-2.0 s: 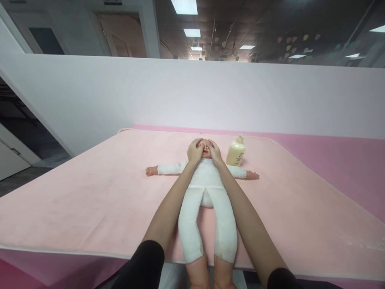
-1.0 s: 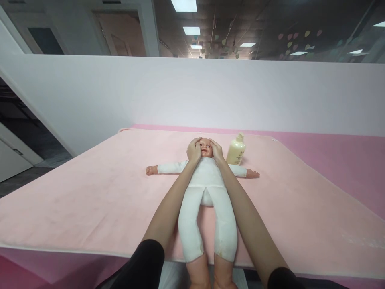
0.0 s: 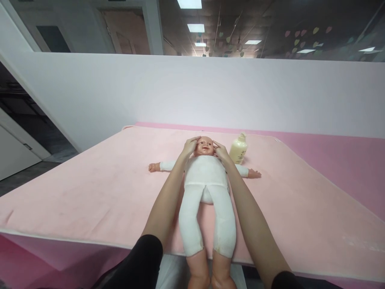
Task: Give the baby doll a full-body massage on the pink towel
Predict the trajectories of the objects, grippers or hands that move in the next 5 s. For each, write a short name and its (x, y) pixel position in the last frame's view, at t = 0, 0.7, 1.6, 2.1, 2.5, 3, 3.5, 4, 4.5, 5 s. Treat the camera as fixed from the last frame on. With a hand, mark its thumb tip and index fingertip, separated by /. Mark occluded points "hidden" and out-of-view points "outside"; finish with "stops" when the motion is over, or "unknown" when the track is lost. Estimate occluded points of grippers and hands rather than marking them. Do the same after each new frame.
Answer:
left hand: (197, 142)/(202, 137) (203, 153)/(202, 139) (205, 152)/(200, 137) (201, 150)/(201, 139) (199, 148)/(200, 142) (205, 152)/(202, 139) (201, 150)/(200, 146) (200, 145)/(200, 140) (205, 150)/(202, 138) (194, 145)/(198, 144)
right hand: (212, 147)/(210, 140) (207, 154)/(209, 139) (206, 152)/(210, 139) (209, 151)/(209, 139) (211, 149)/(211, 140) (205, 150)/(210, 137) (208, 151)/(209, 139) (213, 146)/(214, 139) (208, 150)/(211, 139) (214, 149)/(211, 146)

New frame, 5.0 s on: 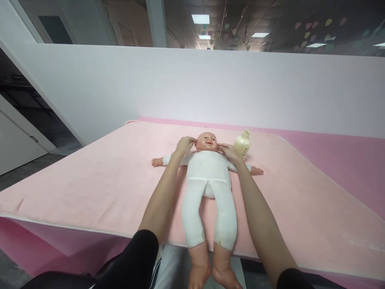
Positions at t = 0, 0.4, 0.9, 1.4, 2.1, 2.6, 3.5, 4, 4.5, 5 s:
left hand: (196, 141)/(200, 140) (216, 117)/(221, 117) (232, 138)/(247, 139) (235, 126)/(253, 132) (219, 174)/(226, 171) (200, 165)/(200, 155) (199, 162)/(197, 154) (209, 169)/(213, 175) (212, 169)/(214, 159) (197, 159)/(196, 154)
right hand: (217, 145)/(214, 142) (236, 120)/(231, 117) (253, 128)/(248, 125) (251, 135)/(246, 129) (256, 118)/(247, 113) (211, 172)/(203, 172) (212, 163)/(213, 155) (219, 161)/(220, 157) (222, 162)/(220, 157) (205, 175)/(198, 170)

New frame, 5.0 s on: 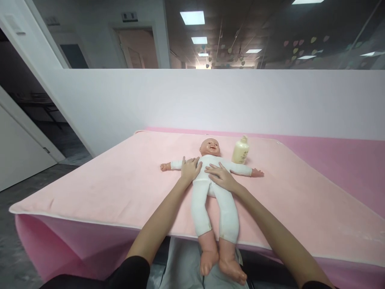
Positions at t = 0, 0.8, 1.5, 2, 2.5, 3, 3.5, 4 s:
left hand: (201, 163)/(200, 158) (202, 176)/(210, 177) (213, 169)/(212, 160) (206, 165)/(202, 157) (200, 162)/(205, 165) (216, 173)/(220, 166) (206, 164)/(202, 157) (185, 160)/(183, 164)
right hand: (209, 176)/(203, 172) (221, 164)/(222, 160) (215, 172)/(210, 172) (213, 167)/(213, 160) (218, 164)/(219, 159) (223, 163)/(220, 159) (212, 169)/(209, 163) (234, 163)/(238, 166)

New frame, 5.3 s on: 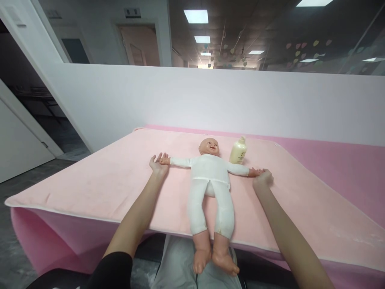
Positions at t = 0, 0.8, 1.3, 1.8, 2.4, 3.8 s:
left hand: (156, 155)/(162, 153) (194, 163)/(181, 152) (192, 167)/(197, 155) (192, 163)/(188, 152) (179, 157)/(171, 151) (187, 159)/(179, 148)

